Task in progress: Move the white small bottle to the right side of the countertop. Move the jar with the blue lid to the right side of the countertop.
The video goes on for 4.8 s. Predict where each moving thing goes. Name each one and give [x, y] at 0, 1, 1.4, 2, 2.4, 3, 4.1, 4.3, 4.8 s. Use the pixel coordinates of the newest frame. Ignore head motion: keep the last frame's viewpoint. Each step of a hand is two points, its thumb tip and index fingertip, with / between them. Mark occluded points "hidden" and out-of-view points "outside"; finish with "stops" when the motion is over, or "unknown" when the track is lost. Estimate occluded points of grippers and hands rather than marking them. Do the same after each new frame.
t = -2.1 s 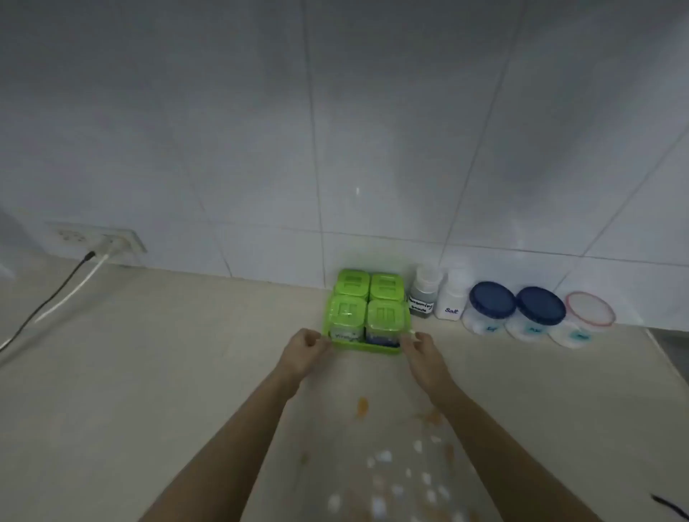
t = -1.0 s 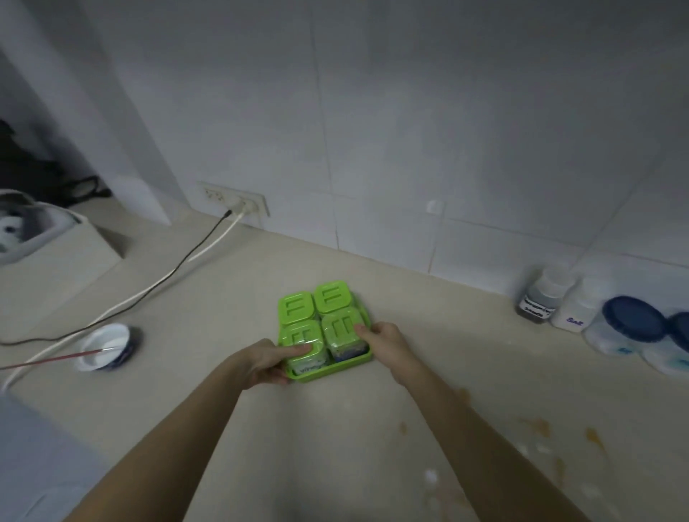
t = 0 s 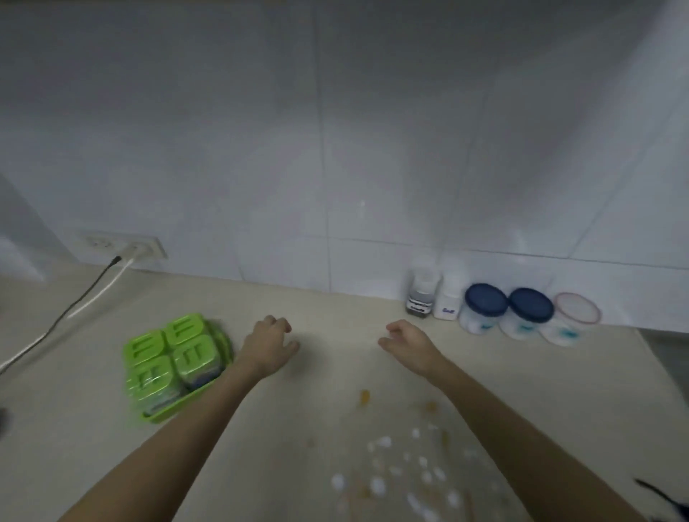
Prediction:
small clear bottle with black label: [422, 294] [433, 296] [426, 314] [259, 317] [233, 311] [234, 311] [228, 310] stops
small white salt bottle: [450, 296] [454, 300] [451, 319] [329, 311] [261, 308] [255, 305] stops
jar with blue lid: [483, 308] [483, 308] [483, 308] [483, 308] [483, 308] [483, 308] [480, 307] [480, 306] [448, 314]
left hand: [296, 342]/[285, 330] [431, 297]/[432, 272] [426, 309]/[421, 288] [266, 307]/[254, 285] [230, 305]/[221, 288] [231, 299]/[219, 280] [500, 322]/[485, 293] [509, 317]/[494, 285] [475, 326]/[459, 290]
right hand: [380, 343]/[388, 331] [456, 291]/[456, 268] [455, 314]/[452, 290] [328, 304]/[321, 281] [258, 302]/[251, 281] [250, 301]/[246, 275] [536, 351]/[545, 321] [524, 331]/[539, 311] [515, 335]/[528, 302]

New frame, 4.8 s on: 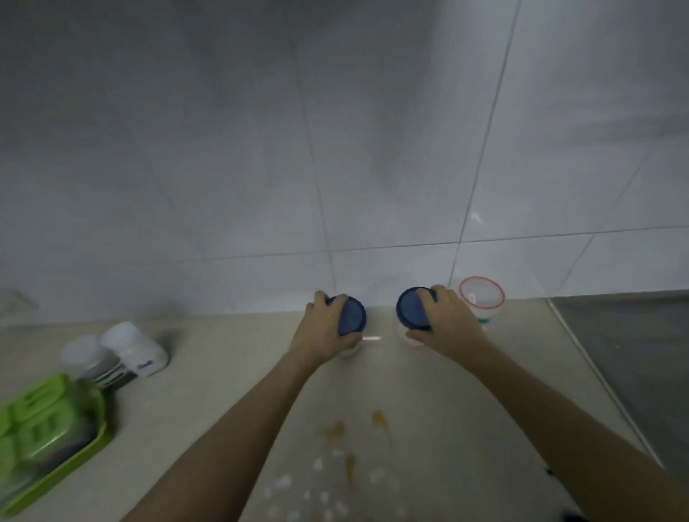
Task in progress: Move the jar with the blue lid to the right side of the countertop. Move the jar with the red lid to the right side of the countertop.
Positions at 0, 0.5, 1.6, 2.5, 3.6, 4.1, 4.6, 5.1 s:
jar with blue lid: [348, 322] [165, 400] [104, 395] stops
jar with blue lid: [416, 315] [232, 371] [176, 365] stops
clear jar with red-rimmed lid: [480, 300] [480, 300] [480, 300] [468, 302] [228, 401] [156, 415] [154, 423] [154, 423]
left hand: [362, 336]/[346, 297] [164, 407]/[147, 374] [217, 422]/[222, 420] [452, 366]/[437, 345] [174, 498]/[164, 486] outside/[108, 509] outside outside
right hand: [408, 337]/[420, 297] [204, 396]/[220, 343] [256, 412]/[272, 388] [461, 316]/[476, 279] [205, 442]/[215, 388] [122, 469]/[137, 406] outside outside

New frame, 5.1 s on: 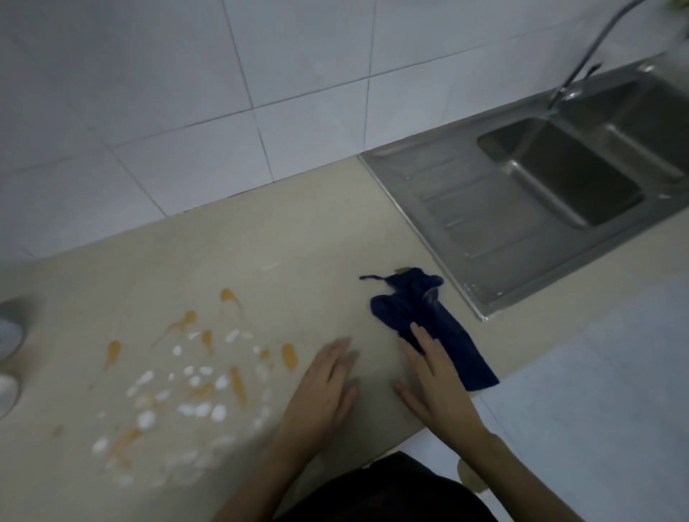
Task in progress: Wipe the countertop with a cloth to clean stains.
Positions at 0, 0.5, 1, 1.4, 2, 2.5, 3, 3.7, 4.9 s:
dark blue cloth: [431, 323] [419, 326] [309, 367] [322, 351] [296, 381] [123, 447] [118, 446] [115, 425] [301, 301]
left hand: [358, 383]/[356, 352] [380, 365]/[368, 341] [244, 453]/[225, 429] [142, 496]/[126, 469] outside outside outside outside outside
right hand: [395, 379]/[403, 338] [414, 336]/[408, 297] [293, 393]/[286, 351] [278, 387]/[279, 354] [235, 424]/[244, 387] [64, 493]/[74, 447] [41, 508]/[38, 463] [40, 476]/[41, 436] [250, 344]/[261, 313]

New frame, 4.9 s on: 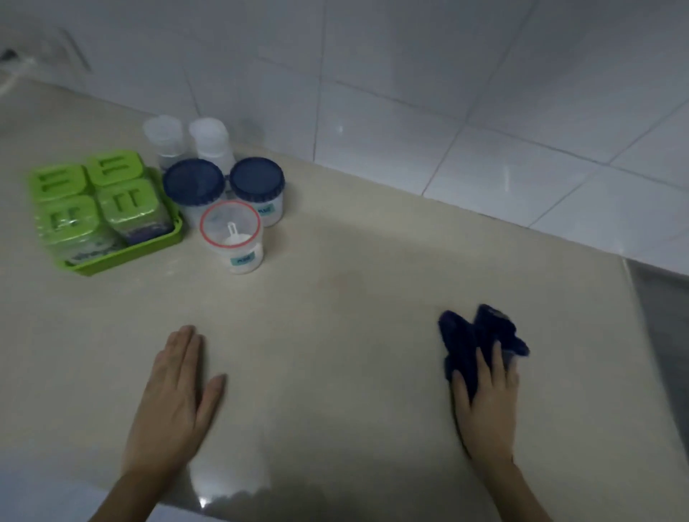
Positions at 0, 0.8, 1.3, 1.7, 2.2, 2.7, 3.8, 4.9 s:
dark blue cloth: [479, 350] [509, 328] [366, 343] [376, 293] [443, 357] [256, 393] [426, 367] [398, 389]
left hand: [222, 376]/[198, 341] [223, 374]/[199, 341] [217, 378]/[195, 340] [210, 373]/[185, 336] [209, 376]/[186, 339] [163, 391]/[127, 356] [196, 393]/[176, 358] [309, 402]/[299, 357]
right hand: [461, 373]/[476, 348] [480, 341]/[502, 328] [376, 362]/[374, 328] [355, 306]/[372, 284] [428, 371]/[438, 347] [262, 432]/[259, 382] [400, 377]/[410, 353] [396, 416]/[398, 380]

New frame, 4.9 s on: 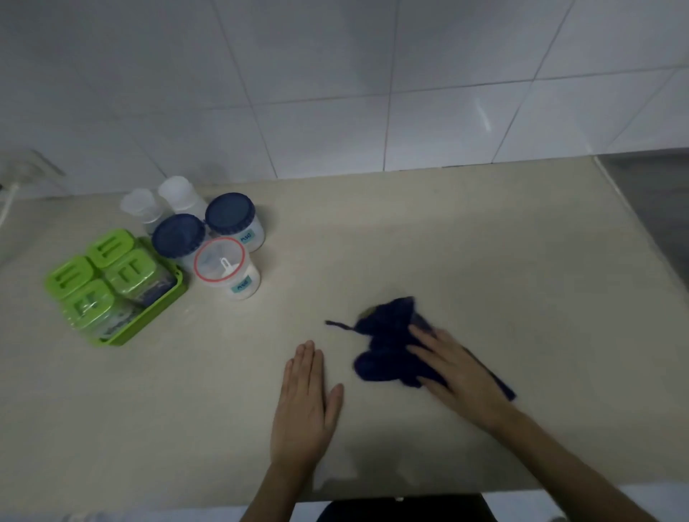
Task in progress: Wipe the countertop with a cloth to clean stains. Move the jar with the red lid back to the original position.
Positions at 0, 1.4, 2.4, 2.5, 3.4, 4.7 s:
clear jar with red-rimmed lid: [227, 268] [227, 268] [227, 268] [227, 268] [227, 268] [478, 192]
dark blue cloth: [401, 347] [329, 374] [576, 364] [577, 363] [585, 333] [585, 333]
left hand: [339, 386]/[319, 351] [316, 374]/[298, 344] [549, 374]/[524, 335] [548, 375]/[523, 337] [250, 367]/[229, 352] [411, 276]/[398, 258]
right hand: [420, 373]/[412, 342] [332, 415]/[325, 383] [631, 390]/[628, 369] [631, 393]/[629, 369] [303, 355]/[295, 325] [470, 205]/[492, 163]

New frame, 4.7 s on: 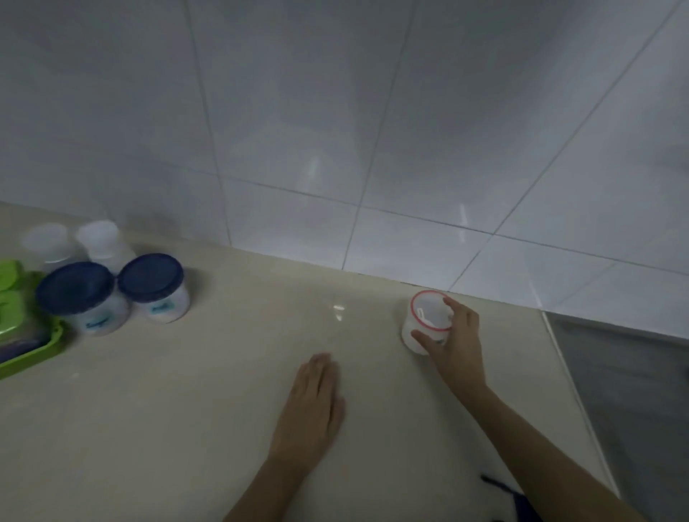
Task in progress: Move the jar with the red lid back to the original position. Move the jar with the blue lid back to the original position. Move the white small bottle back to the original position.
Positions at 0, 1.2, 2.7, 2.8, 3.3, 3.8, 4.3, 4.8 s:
jar with blue lid: [83, 297] [83, 297] [314, 315] [344, 312] [378, 281] [376, 275] [382, 276] [382, 276]
jar with blue lid: [155, 286] [155, 286] [391, 308] [404, 308] [411, 284] [411, 283] [425, 285] [425, 285]
clear jar with red-rimmed lid: [428, 321] [464, 291] [464, 291] [464, 291] [464, 291] [464, 291] [464, 291] hidden
left hand: [336, 402]/[328, 374] [263, 389]/[250, 343] [327, 333]/[308, 296] [358, 331]/[341, 293] [398, 294]/[379, 268] [398, 286]/[378, 256] [225, 360]/[222, 344] [27, 258]/[14, 219]
right hand: [415, 337]/[445, 301] [331, 318]/[351, 288] [376, 317]/[394, 286] [395, 324]/[410, 295] [411, 287]/[424, 265] [412, 283]/[425, 259] [330, 371]/[333, 359] [101, 269]/[99, 229]

